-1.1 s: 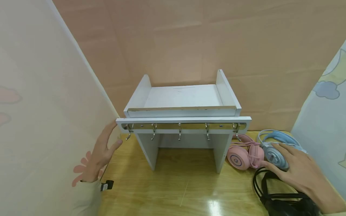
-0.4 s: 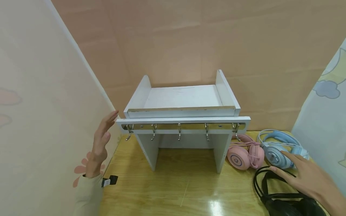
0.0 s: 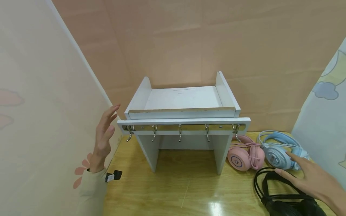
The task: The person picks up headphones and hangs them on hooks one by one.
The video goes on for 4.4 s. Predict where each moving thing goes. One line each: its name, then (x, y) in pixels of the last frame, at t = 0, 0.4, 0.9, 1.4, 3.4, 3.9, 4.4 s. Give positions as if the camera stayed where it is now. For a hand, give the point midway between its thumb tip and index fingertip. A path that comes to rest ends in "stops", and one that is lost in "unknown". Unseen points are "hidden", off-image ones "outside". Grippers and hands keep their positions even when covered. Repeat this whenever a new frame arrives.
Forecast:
left hand: (116, 116) (128, 111) stops
right hand: (288, 162) (294, 167) (297, 173) (297, 178) unknown

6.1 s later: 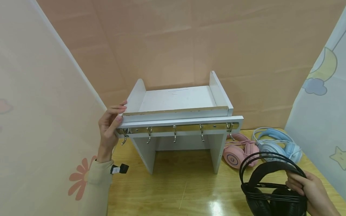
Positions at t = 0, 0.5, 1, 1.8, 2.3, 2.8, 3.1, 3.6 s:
black headphones: (273, 190) (270, 189) (263, 187) (255, 185) (245, 184) (236, 182) (231, 180) (222, 179)
right hand: (298, 178) (294, 176) (287, 174) (280, 172) (266, 166) unknown

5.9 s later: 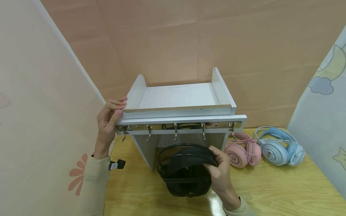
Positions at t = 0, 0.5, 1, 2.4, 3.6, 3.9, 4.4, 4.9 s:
black headphones: (186, 172) (179, 171) (171, 171) (150, 170) (145, 168) (144, 165) stops
right hand: (205, 162) (198, 161) (189, 162) (163, 160) (157, 159) (155, 158) (152, 157) (150, 157)

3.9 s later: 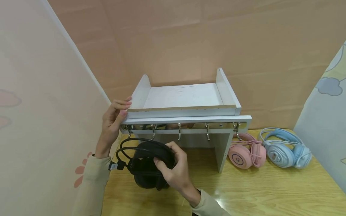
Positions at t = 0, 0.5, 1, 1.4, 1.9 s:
right hand: (159, 157) (156, 156) (154, 157) (152, 156) (152, 155)

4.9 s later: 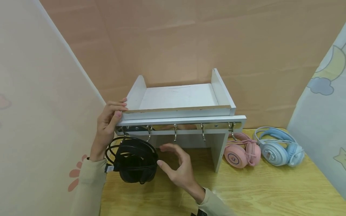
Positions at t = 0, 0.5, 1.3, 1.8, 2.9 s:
right hand: (162, 155) (179, 158) (211, 159) (223, 158) (243, 140)

